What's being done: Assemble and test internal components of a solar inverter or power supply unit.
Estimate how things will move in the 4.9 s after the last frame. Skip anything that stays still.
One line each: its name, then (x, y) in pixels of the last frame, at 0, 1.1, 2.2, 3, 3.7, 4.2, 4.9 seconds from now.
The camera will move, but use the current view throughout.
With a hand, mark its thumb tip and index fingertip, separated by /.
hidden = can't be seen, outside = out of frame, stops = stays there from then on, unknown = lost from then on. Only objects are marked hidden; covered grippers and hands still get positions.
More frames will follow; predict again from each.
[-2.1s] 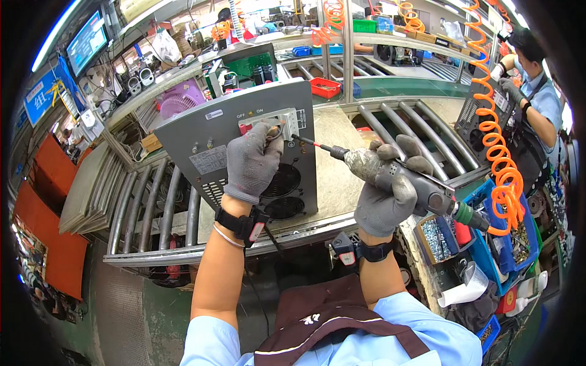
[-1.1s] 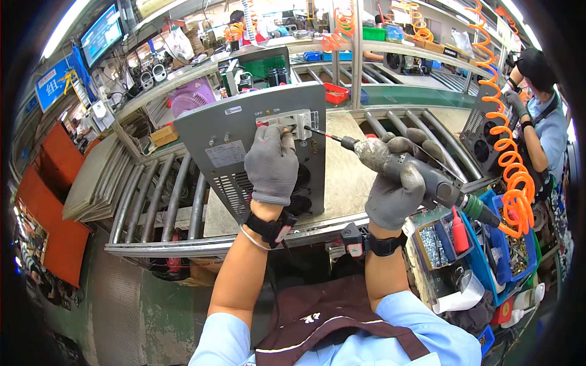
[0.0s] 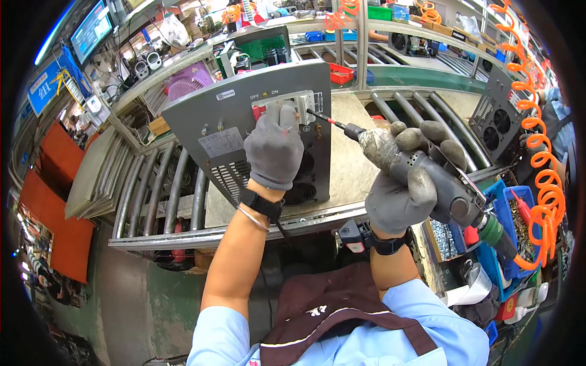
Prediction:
grey pneumatic screwdriver: (432, 183) (442, 165) (444, 170) (443, 169) (450, 155) (476, 152) (534, 182)
grey open inverter unit: (258, 135) (259, 133) (257, 136) (262, 133) (271, 133) (284, 136) (264, 132)
left hand: (288, 119)/(289, 113) (292, 120)/(292, 112) (284, 103)/(278, 102) (291, 100)/(291, 99) (288, 110)/(301, 101) (305, 103)/(312, 93) (299, 209)/(305, 191)
right hand: (417, 175)/(455, 139) (428, 157)/(450, 120) (422, 158)/(452, 116) (418, 157)/(450, 121) (428, 150)/(442, 122) (420, 125)/(426, 105) (540, 193)/(541, 178)

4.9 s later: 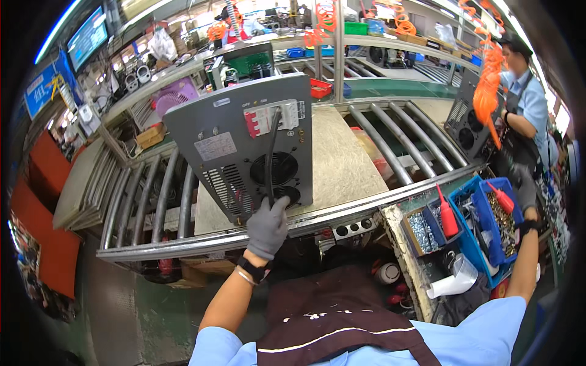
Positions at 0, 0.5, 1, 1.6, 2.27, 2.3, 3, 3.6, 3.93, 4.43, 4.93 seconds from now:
grey pneumatic screwdriver: (511, 171) (503, 205) stops
grey open inverter unit: (249, 142) (249, 142) (251, 144) (275, 135) (244, 126) (246, 125) (259, 95) (294, 98) stops
dark-handled wire cutters: hidden hidden hidden hidden hidden hidden hidden (451, 297) (450, 298) (448, 301) (381, 192)
left hand: (282, 211)/(286, 194) (206, 218)/(205, 210) (202, 130)/(189, 117) (297, 162)/(223, 138) (210, 168)/(181, 144) (210, 166)/(182, 145) (209, 134)/(186, 118) (258, 159)/(262, 148) (265, 181)/(273, 171) (300, 202)/(309, 196) (327, 188)/(328, 197)
right hand: (519, 181)/(518, 166) (512, 217)/(509, 200) (496, 173)/(491, 163) (342, 75)/(331, 74) (249, 142)/(248, 117) (258, 138)/(254, 109) (317, 80)/(319, 73) (411, 245)/(422, 240) (430, 322)/(436, 326) (458, 308)/(456, 308) (394, 186)/(369, 190)

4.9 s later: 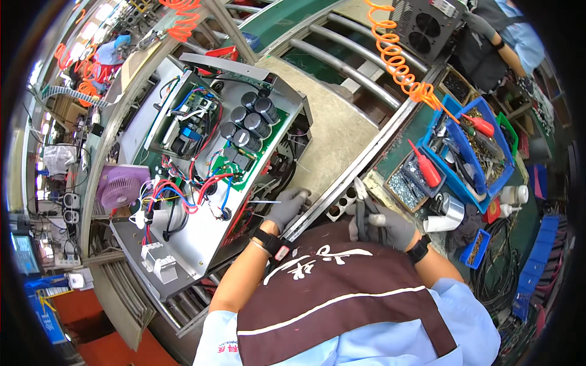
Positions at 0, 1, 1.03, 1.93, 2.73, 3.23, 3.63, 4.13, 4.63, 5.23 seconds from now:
dark-handled wire cutters: (363, 212) (309, 157) (309, 157) (308, 151) (309, 173) (312, 179) (302, 189) (292, 185) (295, 181) (280, 200)
left hand: (305, 192)/(309, 195) (296, 150)/(298, 153) (296, 150)/(298, 153) (303, 150)/(303, 145) (296, 171)/(302, 173) (300, 186)/(304, 193) (259, 198)/(268, 198) (250, 192)/(261, 195) (250, 191)/(260, 200) (255, 202)/(265, 200)
right hand: (375, 216)/(350, 206) (312, 168)/(311, 144) (312, 168)/(311, 145) (310, 162)/(308, 145) (315, 182)/(314, 161) (318, 192)/(319, 175) (305, 203)/(309, 184) (296, 200)/(300, 178) (298, 197)/(301, 174) (281, 208)/(277, 185)

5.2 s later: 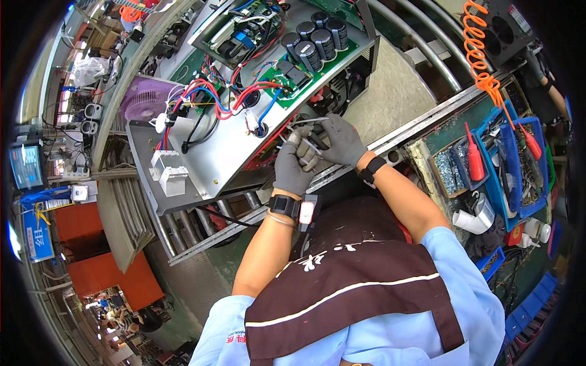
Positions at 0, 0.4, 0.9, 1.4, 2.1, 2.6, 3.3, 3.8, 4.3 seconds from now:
dark-handled wire cutters: (318, 140) (314, 144) (313, 139) (318, 141) (325, 143) (318, 150) (342, 159) hidden hidden
left hand: (294, 130)/(306, 131) (294, 134)/(306, 136) (300, 140)/(305, 148) (314, 123)/(324, 125) (305, 145)/(307, 154) (301, 157)/(307, 149) (277, 180)/(281, 185) (224, 224)/(230, 220) (234, 210)/(235, 210)
right hand: (317, 148)/(320, 122) (310, 149)/(313, 127) (313, 156)/(316, 135) (305, 146)/(305, 145) (323, 155)/(328, 144) (322, 164)/(321, 140) (344, 170)/(344, 154) (391, 190)/(391, 174) (344, 147)/(338, 137)

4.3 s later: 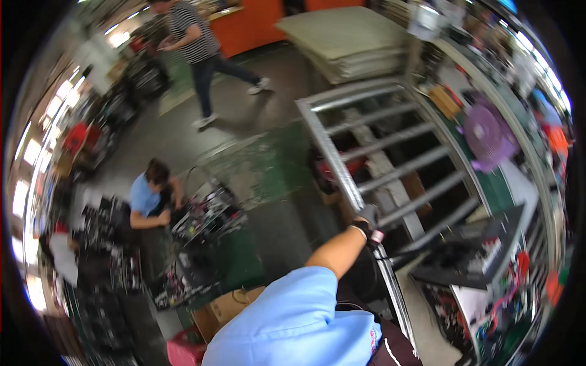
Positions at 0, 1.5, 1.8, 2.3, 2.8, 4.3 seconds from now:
grey open inverter unit: (485, 293) (489, 306) (486, 295) (487, 298) (483, 297) (491, 299)
left hand: (372, 215)/(370, 215) (492, 258)/(499, 251) (496, 241)/(500, 233) (497, 252)/(501, 246) (496, 243)/(500, 236) (488, 248)/(495, 244)
right hand: (403, 311)/(409, 305) outside outside/(464, 360) outside outside outside

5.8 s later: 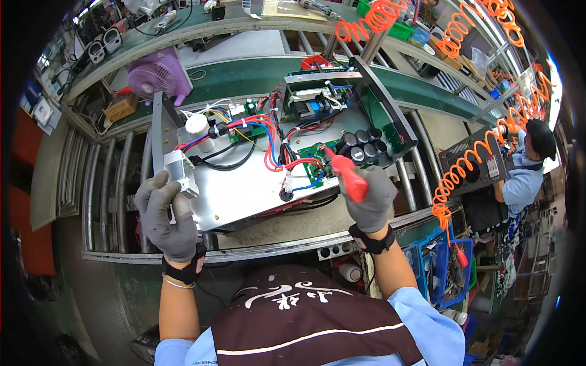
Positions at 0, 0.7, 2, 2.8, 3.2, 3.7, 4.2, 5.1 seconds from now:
grey open inverter unit: (279, 146) (278, 147) (284, 148) (276, 146) (278, 146) (282, 146) (302, 152) (279, 169)
red glue squeeze bottle: (349, 178) (360, 136) (401, 131) (379, 84) (379, 90) (374, 95) (359, 150) (326, 142)
left hand: (174, 196)/(175, 183) (177, 194)/(176, 182) (175, 195)/(175, 184) (179, 194)/(179, 187) (180, 196)/(179, 185) (175, 197)/(175, 185) (201, 133)/(205, 118) (289, 109)/(334, 76)
right hand: (345, 177)/(355, 171) (350, 136)/(365, 131) (417, 128)/(413, 124) (383, 73)/(387, 76) (380, 80)/(389, 88) (374, 91)/(391, 96) (366, 154)/(377, 154) (330, 152)/(346, 154)

